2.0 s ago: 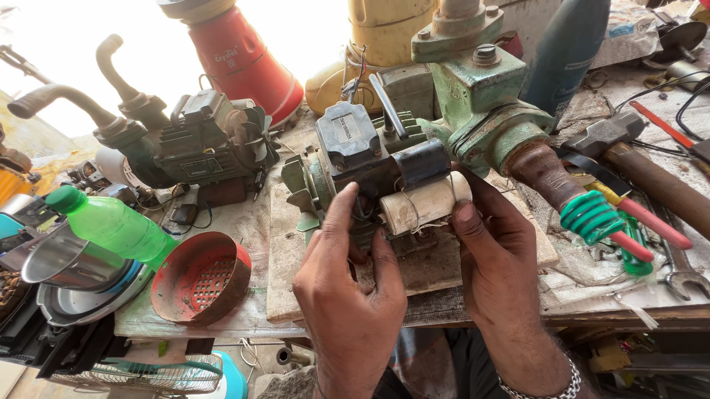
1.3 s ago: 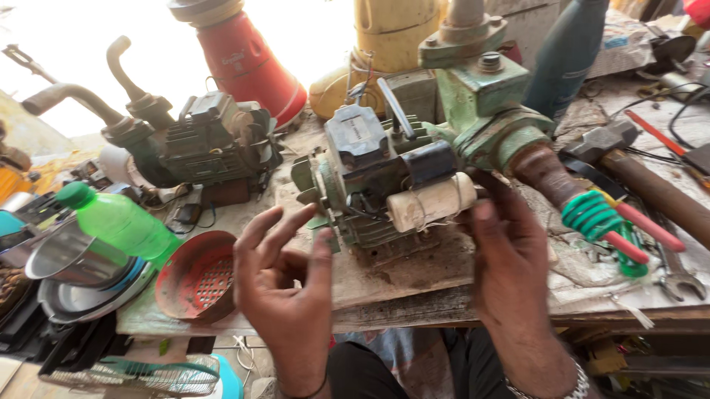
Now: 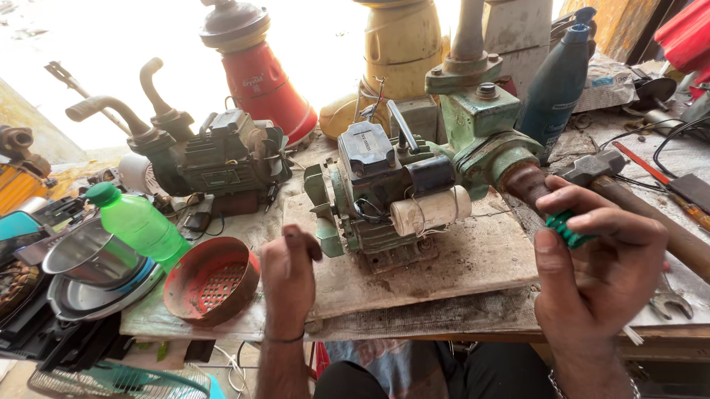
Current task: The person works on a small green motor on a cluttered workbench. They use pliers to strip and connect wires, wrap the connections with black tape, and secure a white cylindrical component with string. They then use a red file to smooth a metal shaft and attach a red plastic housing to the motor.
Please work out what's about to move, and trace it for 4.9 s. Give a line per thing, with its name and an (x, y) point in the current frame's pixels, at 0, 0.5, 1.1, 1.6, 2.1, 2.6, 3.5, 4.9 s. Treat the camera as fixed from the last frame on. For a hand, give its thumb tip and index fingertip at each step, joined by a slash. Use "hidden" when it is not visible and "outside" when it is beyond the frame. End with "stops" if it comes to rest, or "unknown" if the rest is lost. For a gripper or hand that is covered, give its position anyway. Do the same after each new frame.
left hand: (288, 225)/(320, 249) (307, 225)/(321, 240) (306, 229)/(326, 241) (343, 229)/(297, 175) (341, 224)/(299, 173) (345, 224)/(305, 174) (402, 287)/(417, 273) (411, 275)/(411, 258)
right hand: (542, 231)/(580, 230) (550, 230)/(593, 236) (557, 231)/(601, 234) (554, 229)/(618, 225) (440, 245)/(446, 234) (435, 248)/(446, 236) (433, 242)/(439, 233) (423, 243)/(432, 243)

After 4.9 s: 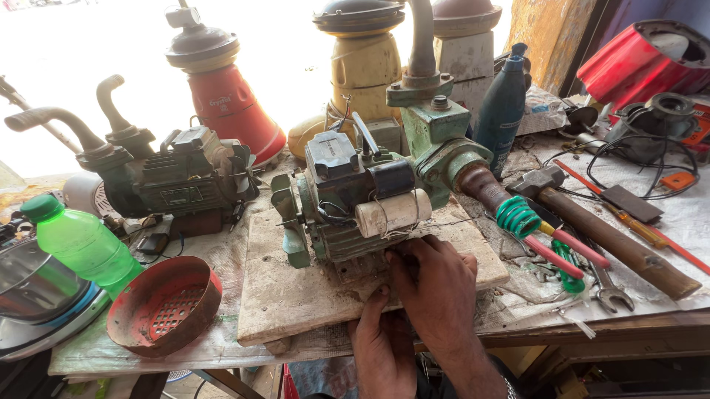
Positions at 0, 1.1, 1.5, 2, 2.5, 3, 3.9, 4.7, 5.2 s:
red hacksaw blade: (632, 217) (632, 217) (632, 217) (632, 217) (632, 217) (632, 217) (632, 217) (609, 202) (620, 160)
left hand: (381, 292)/(381, 275) (378, 292)/(370, 288) (381, 292)/(358, 279) (378, 290)/(357, 272) (383, 288)/(373, 274) (384, 292)/(365, 277) (380, 291)/(362, 276) (371, 290)/(350, 269) (368, 289)/(366, 281)
right hand: (392, 257)/(401, 257) (501, 223)/(511, 190) (526, 223)/(522, 207) outside (469, 255)/(480, 238) (478, 235)/(503, 188) (556, 218)/(564, 180) (615, 240)/(638, 212) (654, 216)/(661, 209)

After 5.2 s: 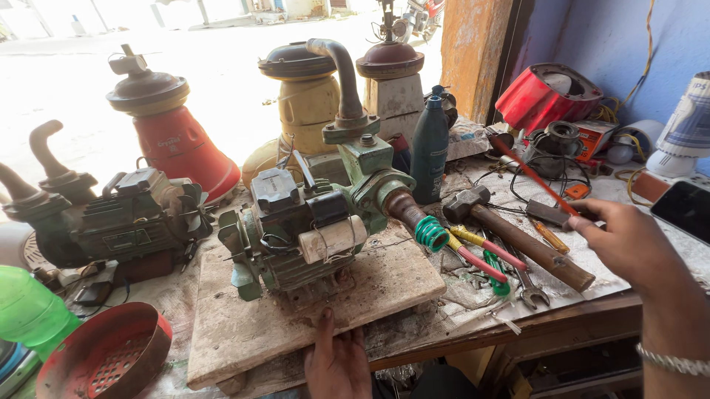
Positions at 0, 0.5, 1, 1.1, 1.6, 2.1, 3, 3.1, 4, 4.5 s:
red hacksaw blade: (535, 176) (453, 194) (449, 192) (449, 196) (458, 221) (439, 215) (437, 210) (440, 215) (428, 208) (438, 233)
left hand: (331, 317)/(329, 309) (421, 253)/(419, 204) (426, 258)/(419, 210) (424, 260)/(416, 211) (427, 280)/(411, 211) (421, 292)/(416, 215) (419, 278)/(411, 214) (425, 280)/(414, 208) (420, 282)/(409, 211) (428, 273)/(408, 220)
right hand: (569, 222)/(575, 215) (453, 295)/(484, 226) (434, 306)/(452, 243) (428, 306)/(445, 252) (461, 324)/(482, 276) (445, 330)/(457, 271) (442, 327)/(452, 271) (434, 334)/(451, 276) (448, 342)/(458, 285) (477, 363)/(474, 298)

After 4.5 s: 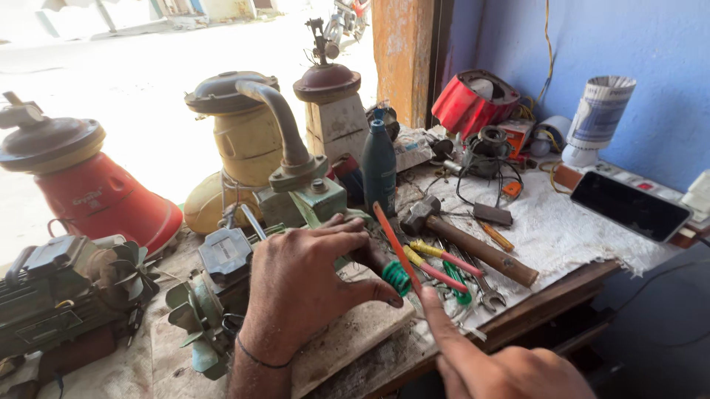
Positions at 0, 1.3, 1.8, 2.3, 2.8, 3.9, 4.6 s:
red hacksaw blade: (402, 257) (407, 278) (413, 277) (415, 284) (396, 263) (401, 255) (421, 264)
left hand: (399, 300)/(371, 249) (397, 301)/(370, 246) (401, 299)/(370, 259) (398, 304)/(367, 253) (398, 300)/(366, 246) (406, 301)/(374, 261) (414, 293)/(379, 255)
right hand: (454, 368)/(442, 305) (458, 349)/(429, 289) (449, 329)/(432, 282) (458, 349)/(440, 306) (450, 343)/(430, 293) (461, 325)/(439, 279) (478, 324)/(450, 280)

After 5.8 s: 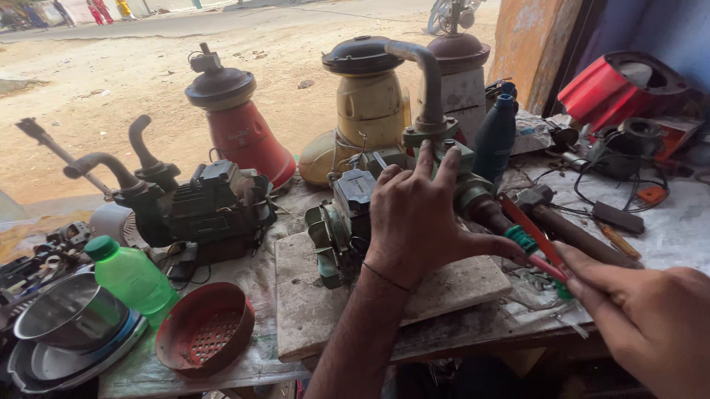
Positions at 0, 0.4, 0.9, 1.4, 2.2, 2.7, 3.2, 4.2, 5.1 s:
green ribbed hose piece: (520, 239) (520, 239) (520, 239) (520, 239) (520, 239) (520, 239) (499, 245) (485, 266) (578, 49)
red hacksaw blade: (535, 235) (538, 262) (504, 245) (507, 237) (505, 236) (498, 239) (518, 190) (527, 212) (527, 212)
left hand: (520, 265)/(448, 149) (515, 271)/(446, 148) (502, 276)/(433, 153) (506, 270)/(433, 152) (491, 264)/(428, 151) (484, 267)/(436, 156) (474, 275)/(481, 235) (472, 284)/(456, 271) (511, 288)/(502, 265)
right hand: (579, 298)/(569, 266) (581, 330)/(563, 275) (573, 339)/(550, 279) (542, 301)/(526, 248) (520, 278)/(510, 254) (530, 297)/(510, 258) (540, 240)/(539, 201) (471, 296)/(471, 254) (608, 133)/(617, 104)

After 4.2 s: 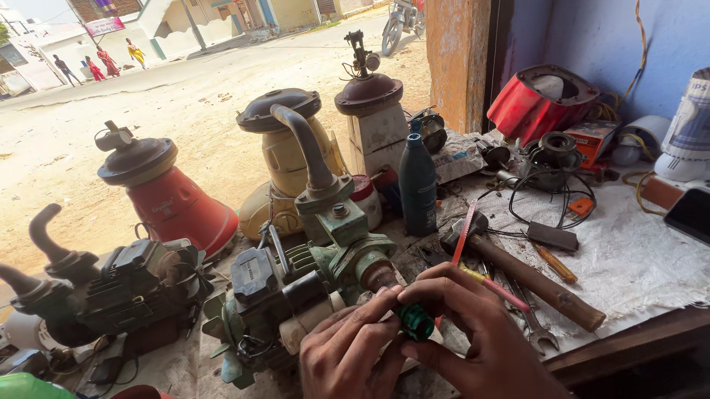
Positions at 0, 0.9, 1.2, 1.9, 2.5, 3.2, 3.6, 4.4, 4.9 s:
green motor pump with white capacitor: (297, 290) (297, 290) (297, 290) (311, 287) (310, 284) (304, 293) (304, 293) (314, 295) (316, 292)
green ribbed hose piece: (416, 321) (475, 80) (450, 97) hidden hidden hidden hidden hidden hidden
left hand: (411, 339)/(391, 329) (447, 340)/(434, 317) (493, 374)/(468, 346) (296, 263)/(266, 243) (296, 262)/(270, 242) (277, 295)/(261, 243) (262, 299)/(246, 243) (180, 331)/(226, 309) (230, 343)/(231, 306)
right hand: (412, 352)/(406, 304) (517, 159)/(519, 129) (470, 247)/(469, 227) (427, 327)/(437, 272) (455, 299)/(454, 290) (409, 352)/(415, 318) (423, 356)/(427, 321) (436, 353)/(439, 323) (434, 378)/(438, 319)

